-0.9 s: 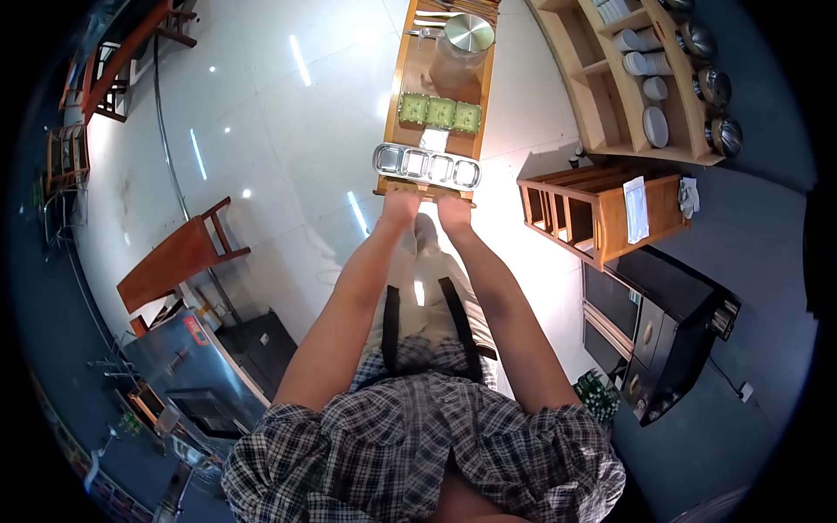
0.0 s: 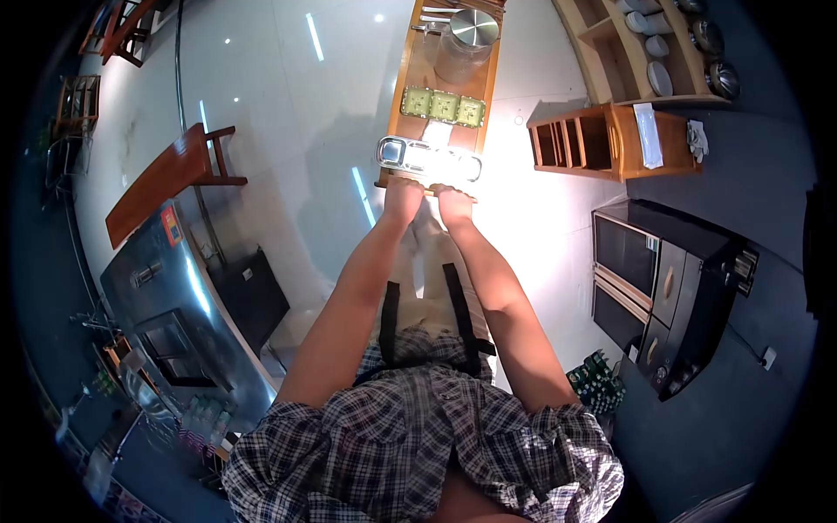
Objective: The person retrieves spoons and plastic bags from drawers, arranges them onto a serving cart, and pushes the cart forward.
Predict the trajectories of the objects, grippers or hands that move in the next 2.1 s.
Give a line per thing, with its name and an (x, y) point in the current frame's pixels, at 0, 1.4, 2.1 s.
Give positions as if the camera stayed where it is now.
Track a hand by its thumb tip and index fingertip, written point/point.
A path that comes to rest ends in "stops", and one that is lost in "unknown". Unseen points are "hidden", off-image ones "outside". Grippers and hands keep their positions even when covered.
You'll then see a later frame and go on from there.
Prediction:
wooden serving cart: (442, 95) (421, 276) (415, 296)
left hand: (416, 190)/(415, 194) (412, 347)/(413, 343) (397, 359)/(398, 350)
right hand: (446, 198)/(441, 193) (435, 344)/(434, 340) (421, 358)/(418, 351)

